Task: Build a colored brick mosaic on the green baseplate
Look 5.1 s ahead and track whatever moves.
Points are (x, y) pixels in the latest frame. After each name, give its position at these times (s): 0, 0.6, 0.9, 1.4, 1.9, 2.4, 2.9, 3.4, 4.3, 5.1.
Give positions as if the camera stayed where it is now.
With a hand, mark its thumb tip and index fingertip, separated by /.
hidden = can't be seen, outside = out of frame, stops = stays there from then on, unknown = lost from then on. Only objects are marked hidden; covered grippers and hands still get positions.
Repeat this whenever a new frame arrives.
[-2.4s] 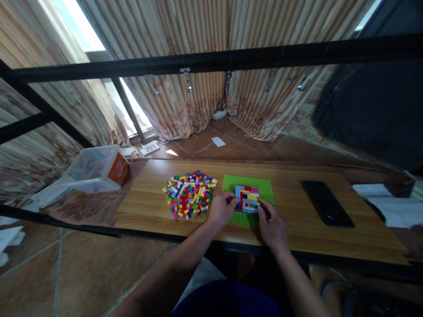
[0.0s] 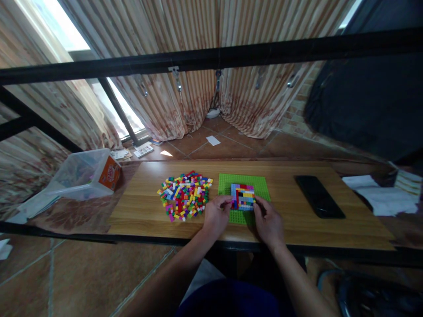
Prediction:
left hand: (230, 204)/(235, 200) (230, 206)/(236, 198) (229, 205)/(233, 198) (232, 202)/(233, 196) (233, 204)/(235, 199) (200, 193)/(203, 192) (220, 203)/(226, 204) (230, 206)/(235, 207) (232, 208)/(235, 207) (229, 207)/(233, 201)

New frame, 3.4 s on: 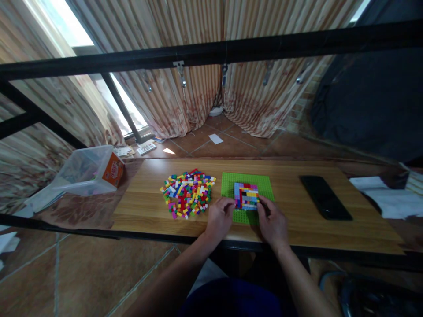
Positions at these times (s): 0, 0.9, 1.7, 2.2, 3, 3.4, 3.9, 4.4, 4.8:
left hand: (233, 206)/(238, 206) (234, 207)/(238, 206) (231, 207)/(236, 200) (237, 202)/(237, 198) (226, 198)/(226, 193) (148, 188)/(149, 184) (156, 179)/(161, 178) stops
right hand: (260, 205)/(257, 197) (260, 205)/(258, 198) (259, 204)/(258, 197) (260, 205)/(258, 198) (258, 207)/(257, 199) (258, 207)/(258, 200) (259, 207)/(260, 204) (172, 191)/(168, 188) (171, 195)/(168, 193)

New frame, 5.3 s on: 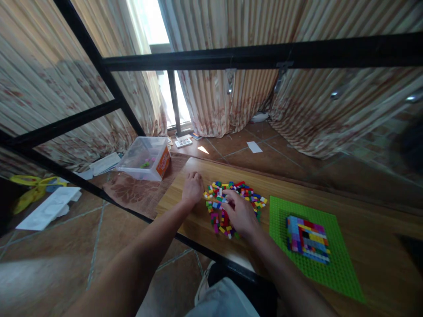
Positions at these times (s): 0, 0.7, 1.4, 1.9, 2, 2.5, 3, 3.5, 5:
long white brick: (224, 201) (276, 232) (274, 227) (251, 206) (252, 207) (265, 218) (264, 233) (320, 257) (314, 247)
right hand: (225, 203)/(221, 194) (271, 219)/(262, 210) (266, 211)/(259, 216) (243, 207)/(242, 201) (242, 209)/(244, 200) (258, 209)/(256, 204) (263, 236)/(257, 225) (326, 264)/(318, 256) (323, 254)/(315, 242)

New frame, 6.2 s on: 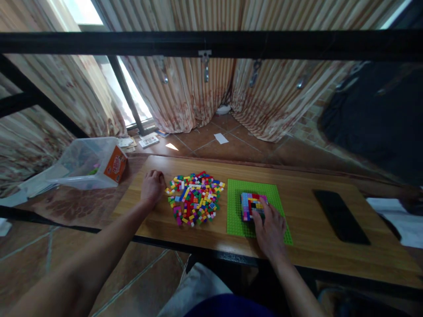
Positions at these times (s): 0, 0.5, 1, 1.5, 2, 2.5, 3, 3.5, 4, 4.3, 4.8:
light blue brick: (213, 208) (213, 206) (216, 218) (276, 229) (267, 219) (264, 218) (265, 216) (264, 217) (263, 221) stops
right hand: (256, 212)/(261, 199) (211, 211)/(212, 201) (218, 222)/(212, 217) (278, 230)/(276, 223) (270, 222)/(266, 219) (267, 218)/(263, 217) (267, 216)/(264, 216) (264, 217)/(265, 220) (274, 216)/(273, 220) (232, 230)/(227, 228) (216, 208)/(211, 204)

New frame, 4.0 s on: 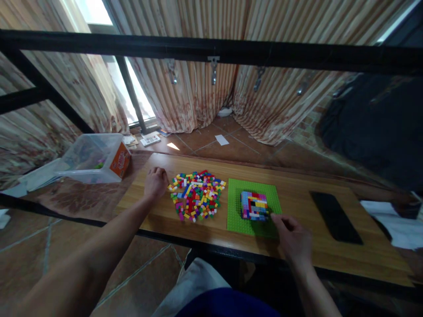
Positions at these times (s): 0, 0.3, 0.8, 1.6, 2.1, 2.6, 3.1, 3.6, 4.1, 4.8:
right hand: (273, 214)/(272, 218) (233, 225)/(228, 224) (217, 205)/(212, 201) (219, 206)/(217, 204) (224, 200)/(224, 198) (223, 202)/(223, 200) (223, 202)/(221, 202) (220, 201)/(218, 203) (213, 203)/(213, 202) (223, 184)/(222, 185)

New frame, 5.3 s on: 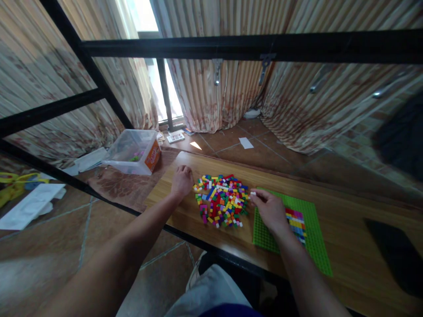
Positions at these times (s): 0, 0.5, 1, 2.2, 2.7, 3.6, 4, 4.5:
small white brick: (253, 194) (250, 200) (237, 200) hidden hidden hidden hidden hidden
right hand: (251, 194)/(249, 191) (246, 199)/(244, 201) (237, 201)/(233, 201) (248, 198)/(247, 196) (248, 195)/(247, 195) (247, 197)/(249, 195) (248, 194)/(244, 197) (245, 193)/(241, 196)

